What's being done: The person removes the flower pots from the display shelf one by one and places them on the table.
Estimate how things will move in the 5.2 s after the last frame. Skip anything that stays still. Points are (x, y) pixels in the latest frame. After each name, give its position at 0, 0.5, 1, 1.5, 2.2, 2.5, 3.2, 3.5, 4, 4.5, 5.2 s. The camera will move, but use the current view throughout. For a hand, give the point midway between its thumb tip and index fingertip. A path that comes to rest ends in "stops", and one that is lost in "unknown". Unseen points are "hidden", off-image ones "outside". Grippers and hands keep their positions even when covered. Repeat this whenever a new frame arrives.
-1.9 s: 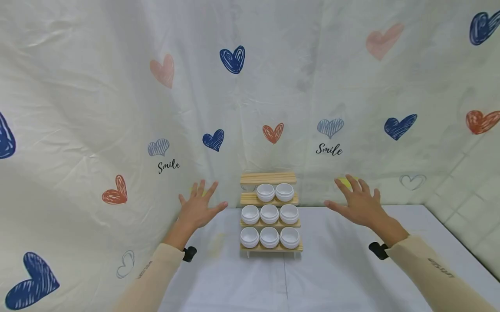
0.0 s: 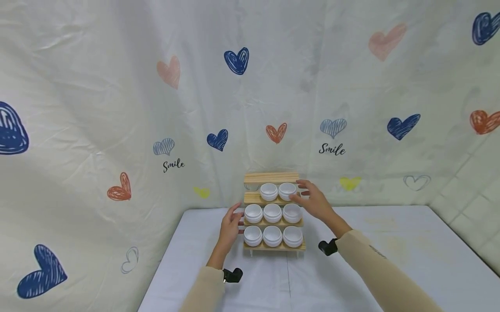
small white ceramic flower pot: (287, 192) (287, 192) (287, 192) (287, 191) (291, 192) (293, 194) (303, 194) (311, 197) (319, 202) (322, 209) (322, 216)
right hand: (300, 189) (296, 188) (295, 189) (296, 190) (299, 191) (300, 191) (311, 192) (318, 195) (327, 200) (329, 207) (329, 216)

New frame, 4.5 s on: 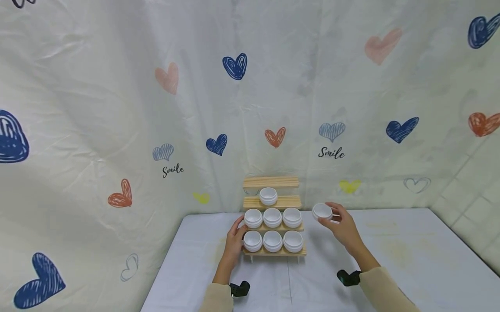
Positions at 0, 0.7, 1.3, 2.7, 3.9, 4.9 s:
small white ceramic flower pot: (322, 212) (321, 219) (320, 221) (316, 222) stops
right hand: (329, 211) (329, 219) stops

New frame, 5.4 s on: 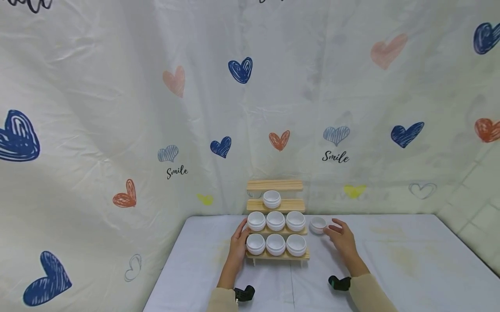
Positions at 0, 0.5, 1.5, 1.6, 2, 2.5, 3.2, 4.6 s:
right hand: (336, 225) (337, 216) (310, 199) (308, 199) (301, 196) (295, 193) (289, 194) (280, 199)

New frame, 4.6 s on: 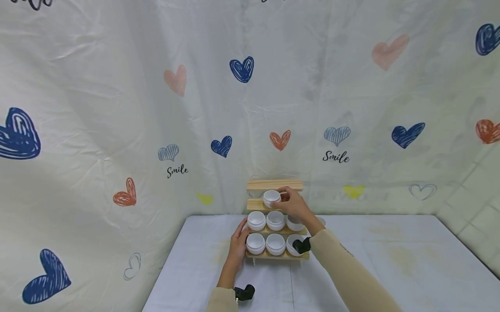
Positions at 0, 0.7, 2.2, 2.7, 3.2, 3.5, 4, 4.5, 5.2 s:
small white ceramic flower pot: (271, 198) (271, 199) (276, 197) (279, 196) (283, 195) (286, 196) (293, 200) (301, 204) (313, 210)
right hand: (280, 199) (280, 199) (284, 197) (288, 196) (292, 196) (294, 196) (301, 200) (309, 204) (320, 209)

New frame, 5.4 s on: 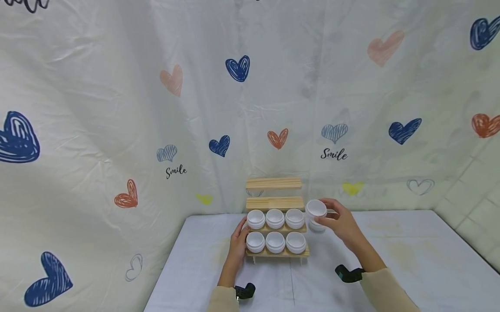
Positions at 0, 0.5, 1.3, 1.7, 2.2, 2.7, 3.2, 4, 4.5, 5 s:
small white ceramic flower pot: (316, 210) (326, 216) (336, 226) (337, 226) (339, 225) (339, 224) (338, 222) stops
right hand: (323, 208) (333, 215) (343, 226) (345, 226) (347, 225) (348, 223) (347, 222) stops

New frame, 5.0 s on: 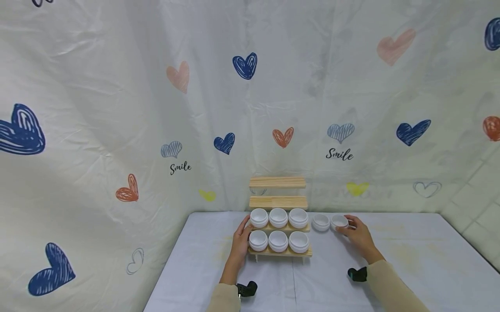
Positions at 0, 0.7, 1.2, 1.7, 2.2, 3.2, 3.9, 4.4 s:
right hand: (348, 223) (349, 223) (349, 223) (349, 223) (349, 223) (353, 220) (315, 216) (307, 215)

